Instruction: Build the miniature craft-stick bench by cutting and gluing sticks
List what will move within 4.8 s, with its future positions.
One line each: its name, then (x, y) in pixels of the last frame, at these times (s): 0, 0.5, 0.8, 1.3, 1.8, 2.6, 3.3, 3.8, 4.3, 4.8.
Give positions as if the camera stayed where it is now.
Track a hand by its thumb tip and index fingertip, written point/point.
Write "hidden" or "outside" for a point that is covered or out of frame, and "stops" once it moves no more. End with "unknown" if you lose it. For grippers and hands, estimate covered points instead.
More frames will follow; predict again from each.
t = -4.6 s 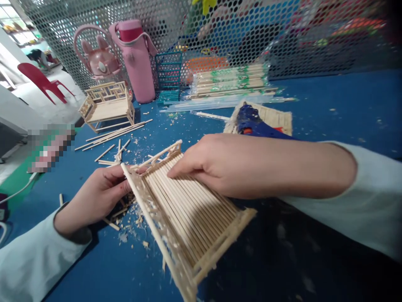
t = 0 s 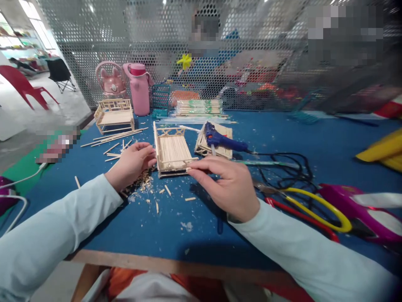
tiny cut stick piece: (188, 169) (184, 172) (181, 170) (188, 166) (175, 162) (169, 164) (169, 162) stops
left hand: (155, 148)/(153, 146) (155, 164)/(150, 155) (164, 168)/(159, 162) (168, 162)/(166, 165) (165, 162)/(163, 177) (169, 163)/(168, 173) (168, 162)/(165, 176) (168, 163)/(167, 174) (169, 166)/(170, 169) (166, 165)/(170, 166)
right hand: (190, 168)/(187, 170) (187, 172)/(184, 171) (184, 171)/(182, 173) (190, 167)/(188, 168) (178, 162)/(176, 167) (172, 165)/(169, 170) (203, 146)/(189, 143) (175, 159)/(170, 160) stops

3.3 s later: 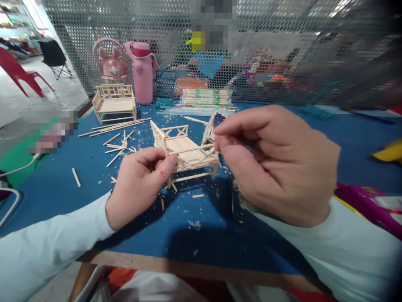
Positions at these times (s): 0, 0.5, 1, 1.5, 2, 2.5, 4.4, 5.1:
miniature stick bench with cross-braced armrests: (185, 154) (179, 152) (179, 151) (176, 151) (183, 154) (178, 151) (184, 145) (179, 144)
left hand: (177, 157)/(173, 171) (178, 158)/(175, 170) (178, 161)/(179, 164) (175, 160)/(178, 160) (174, 159)/(174, 169) (176, 160)/(177, 165) (166, 150)/(165, 145) (160, 158)/(158, 153)
right hand: (225, 138)/(209, 135) (186, 153)/(180, 154) (185, 153)/(176, 152) (183, 154)/(177, 155) (196, 156)/(180, 134) (181, 154)/(173, 142) (244, 119)/(242, 88) (198, 163)/(194, 163)

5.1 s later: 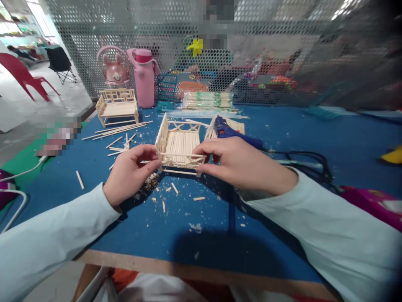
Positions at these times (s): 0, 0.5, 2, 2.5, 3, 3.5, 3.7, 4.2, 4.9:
left hand: (162, 161)/(159, 156) (140, 136)/(137, 145) (168, 149)/(185, 123) (169, 153)/(183, 127) (158, 167)/(152, 155) (147, 153)/(148, 155) (143, 149)/(144, 152) (143, 150)/(144, 154) (174, 180)/(172, 190)
right hand: (199, 166)/(195, 165) (193, 168)/(184, 150) (186, 170)/(190, 144) (186, 171)/(188, 144) (210, 164)/(203, 147) (191, 181)/(176, 181) (170, 189)/(166, 186) (180, 185)/(184, 191) (184, 177)/(181, 180)

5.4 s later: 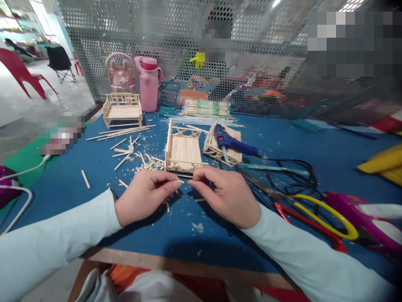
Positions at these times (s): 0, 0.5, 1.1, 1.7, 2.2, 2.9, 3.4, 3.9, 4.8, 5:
tiny cut stick piece: (182, 182) (183, 182) hidden hidden (182, 162) hidden hidden hidden hidden hidden
left hand: (181, 182)/(182, 190) (182, 185)/(185, 190) (167, 170)/(167, 146) (176, 171)/(179, 159) (179, 163)/(177, 161) (166, 169)/(169, 138) (171, 170)/(162, 169) (171, 167)/(165, 169) (167, 145)/(161, 144) (161, 141)/(150, 137)
right hand: (192, 179)/(190, 182) (188, 183)/(186, 187) (187, 164)/(183, 166) (184, 164)/(181, 165) (188, 164)/(183, 158) (195, 148)/(187, 146) (185, 169)/(179, 164) (182, 167)/(183, 167) (185, 145)/(189, 151) (180, 149)/(185, 153)

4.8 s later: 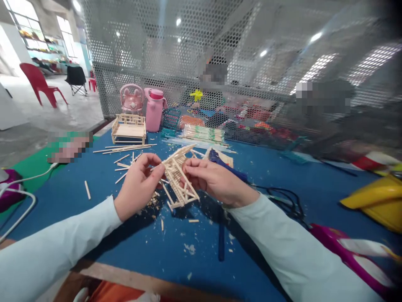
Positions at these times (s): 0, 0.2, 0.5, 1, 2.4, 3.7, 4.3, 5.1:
miniature stick bench with cross-braced armrests: (179, 175) (176, 176) (170, 174) (175, 180) (175, 182) (174, 183) (178, 180) (176, 198)
left hand: (167, 166)/(161, 165) (162, 162)/(152, 157) (165, 160)/(170, 173) (174, 173)/(171, 173) (174, 177)/(170, 175) (178, 176)/(168, 177) (181, 181)/(177, 180) (160, 192)/(165, 189)
right hand: (182, 168)/(185, 174) (177, 171)/(181, 175) (174, 171)/(178, 179) (176, 174)/(175, 168) (176, 175)/(177, 169) (177, 179)/(178, 166) (178, 170)/(188, 160) (184, 171)/(178, 177)

